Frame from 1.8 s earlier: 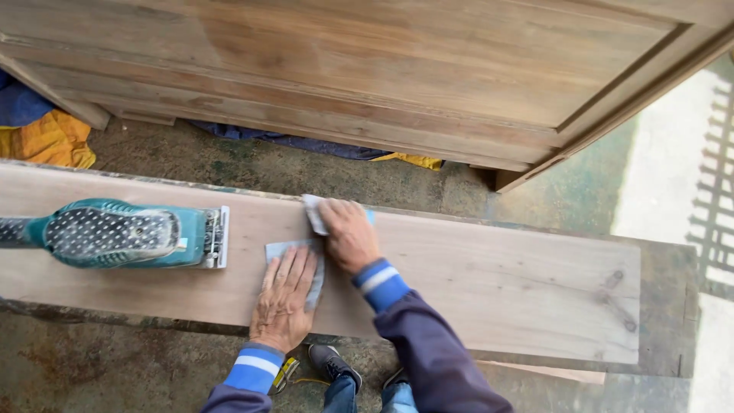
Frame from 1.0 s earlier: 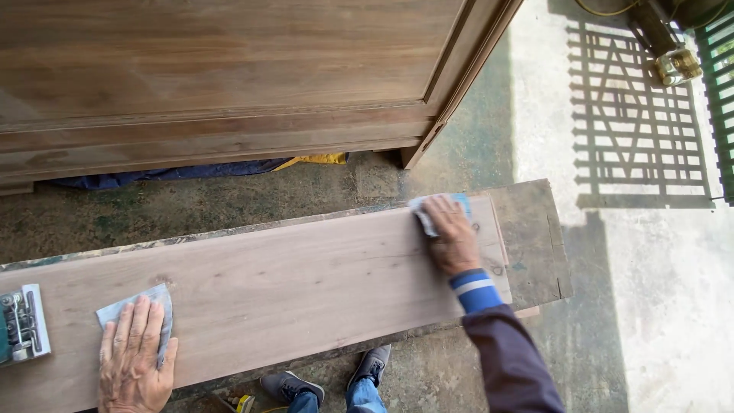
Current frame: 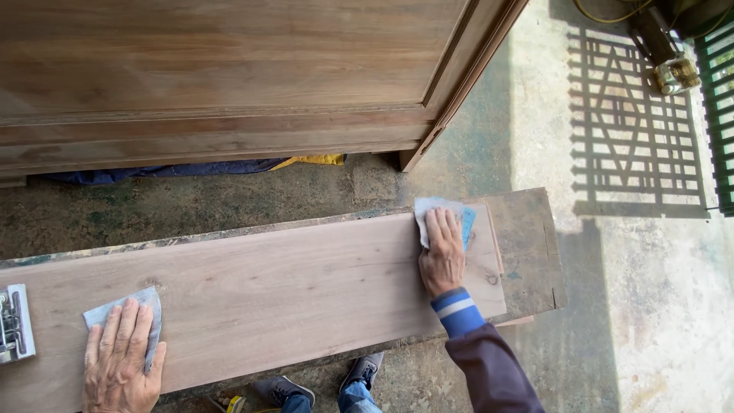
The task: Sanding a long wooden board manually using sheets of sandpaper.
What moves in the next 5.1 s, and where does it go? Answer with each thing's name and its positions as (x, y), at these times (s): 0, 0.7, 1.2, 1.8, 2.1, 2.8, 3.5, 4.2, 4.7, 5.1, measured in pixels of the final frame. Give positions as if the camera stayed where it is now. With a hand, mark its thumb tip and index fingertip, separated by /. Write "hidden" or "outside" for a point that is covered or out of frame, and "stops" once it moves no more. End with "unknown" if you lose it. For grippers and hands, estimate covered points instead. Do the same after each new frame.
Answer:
folded blue-edged sandpaper: (443, 223) (368, 221) (354, 225) (280, 246) (467, 224) (367, 276) (432, 267) (377, 276) (417, 256) (358, 273)
right hand: (447, 237)/(444, 208) (372, 241)/(359, 211) (357, 248)/(340, 216) (290, 270)/(272, 231) (445, 239)/(441, 216) (353, 292)/(350, 263) (420, 286)/(412, 260) (381, 298)/(365, 269) (417, 279)/(404, 248) (370, 294)/(354, 265)

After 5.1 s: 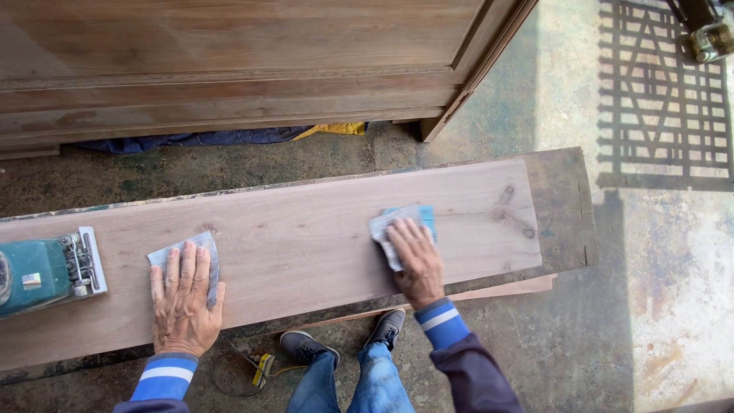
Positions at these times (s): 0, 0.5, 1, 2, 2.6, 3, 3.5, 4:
grey sandpaper sheet: (186, 265) (184, 264) (149, 257) (128, 269) (132, 260) (130, 257) stops
folded blue-edged sandpaper: (401, 234) (432, 233) (411, 245) (486, 217) (439, 217) (466, 212) (414, 229) (434, 223)
left hand: (223, 286)/(203, 248) (222, 285)/(203, 246) (199, 258)/(155, 235) (173, 277)/(131, 246) (177, 279)/(146, 240) (174, 280)/(145, 241) stops
right hand: (412, 255)/(399, 225) (438, 255)/(421, 227) (406, 274)/(400, 237) (483, 234)/(483, 224) (436, 235)/(428, 211) (459, 230)/(456, 210) (415, 244)/(402, 217) (437, 233)/(433, 213)

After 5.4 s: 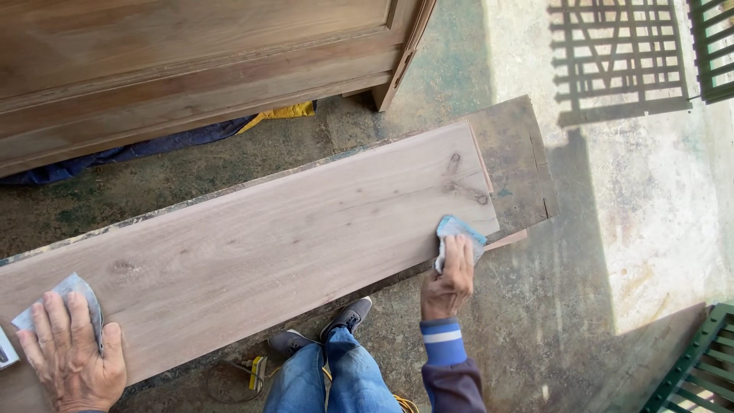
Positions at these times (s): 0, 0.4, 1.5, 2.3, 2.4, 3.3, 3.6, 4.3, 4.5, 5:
grey sandpaper sheet: (60, 312) (57, 309) (67, 340) (66, 338) (63, 339) (63, 339) (59, 339) (135, 318) (128, 334) (107, 342)
folded blue-edged sandpaper: (460, 242) (447, 248) (229, 294) (345, 249) (416, 238) (194, 341) (416, 269) (190, 275) (104, 277) (124, 257)
left hand: (115, 328)/(71, 298) (112, 327)/(70, 296) (115, 349)/(81, 315) (113, 350)/(81, 313) (113, 350)/(78, 313) (111, 348)/(78, 312) (109, 348)/(74, 314) (157, 345)/(133, 312) (155, 359)/(130, 329) (140, 369)/(111, 336)
right hand: (441, 259)/(447, 238) (426, 260)/(430, 244) (238, 309)/(209, 288) (352, 263)/(335, 246) (395, 244)/(392, 234) (212, 348)/(185, 335) (393, 277)/(389, 263) (206, 273)/(175, 266) (145, 296)/(100, 288) (169, 282)/(111, 271)

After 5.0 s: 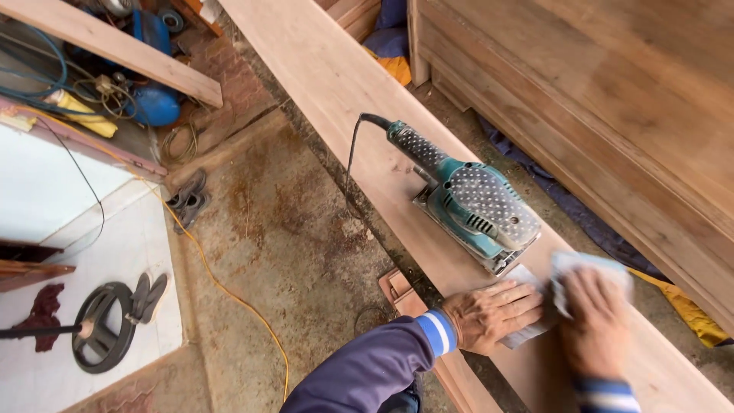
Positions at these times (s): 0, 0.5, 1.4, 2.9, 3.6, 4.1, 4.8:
grey sandpaper sheet: (525, 305) (527, 297) (656, 398) (479, 299) (474, 298) (472, 301) (465, 298)
folded blue-edged sandpaper: (589, 282) (665, 366) outside (555, 243) (581, 309) (571, 308) (538, 276)
left hand: (509, 336)/(540, 310) (511, 336)/(540, 299) outside/(688, 403) (472, 315)/(493, 287) (459, 304)/(484, 289) (458, 308)/(486, 297) (451, 308)/(481, 294)
right hand: (577, 320)/(576, 281) (622, 365)/(638, 328) outside (545, 259)/(540, 231) (568, 329)/(564, 294) (565, 327)/(550, 292) (529, 302)/(522, 263)

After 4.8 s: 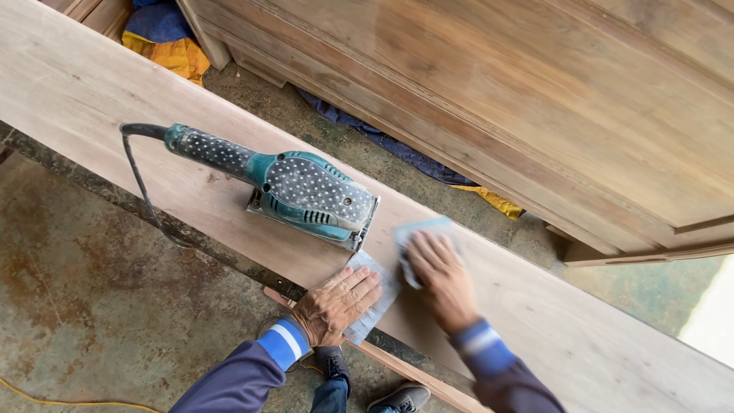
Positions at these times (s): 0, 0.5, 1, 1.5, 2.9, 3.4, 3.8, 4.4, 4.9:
grey sandpaper sheet: (366, 295) (364, 292) (361, 291) (409, 273) (402, 263) (416, 264) (414, 271) (409, 273) (411, 259)
folded blue-edged sandpaper: (425, 248) (551, 314) (529, 280) (487, 258) (693, 369) (503, 364) (584, 398) (506, 386) (475, 378)
left hand: (356, 310)/(379, 287) (347, 310)/(377, 284) (347, 309)/(380, 281) (431, 312)/(427, 264) (419, 297)/(407, 262) (433, 293)/(424, 254) (434, 296)/(425, 259) (413, 301)/(426, 267) (410, 281)/(414, 254)
right hand: (424, 275)/(408, 240) (546, 342)/(537, 304) (529, 302)/(527, 266) (493, 281)/(497, 250) (678, 390)/(693, 355) (508, 387)/(513, 351) (558, 400)/(581, 387) (489, 396)/(500, 370) (460, 395)/(463, 363)

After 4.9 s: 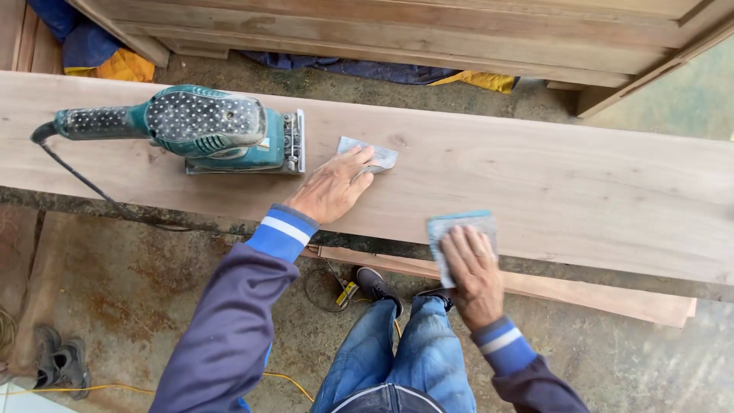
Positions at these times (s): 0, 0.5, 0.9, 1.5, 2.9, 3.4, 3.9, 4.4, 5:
grey sandpaper sheet: (366, 158) (351, 164) (542, 245) (495, 176) (469, 180) (504, 159) (502, 158) outside outside
folded blue-edged sandpaper: (462, 244) (526, 227) (660, 255) (613, 259) (708, 140) outside outside outside outside
left hand: (370, 178)/(370, 154) (360, 194)/(363, 157) (521, 272)/(543, 234) (493, 202)/(513, 170) (474, 203)/(485, 176) (506, 186)/(523, 148) (501, 189)/(524, 146) outside outside
right hand: (455, 265)/(444, 235) (521, 246)/(513, 219) (630, 272)/(643, 242) (614, 265)/(617, 240) (682, 162)/(694, 123) (710, 151)/outside (713, 152)/outside outside outside

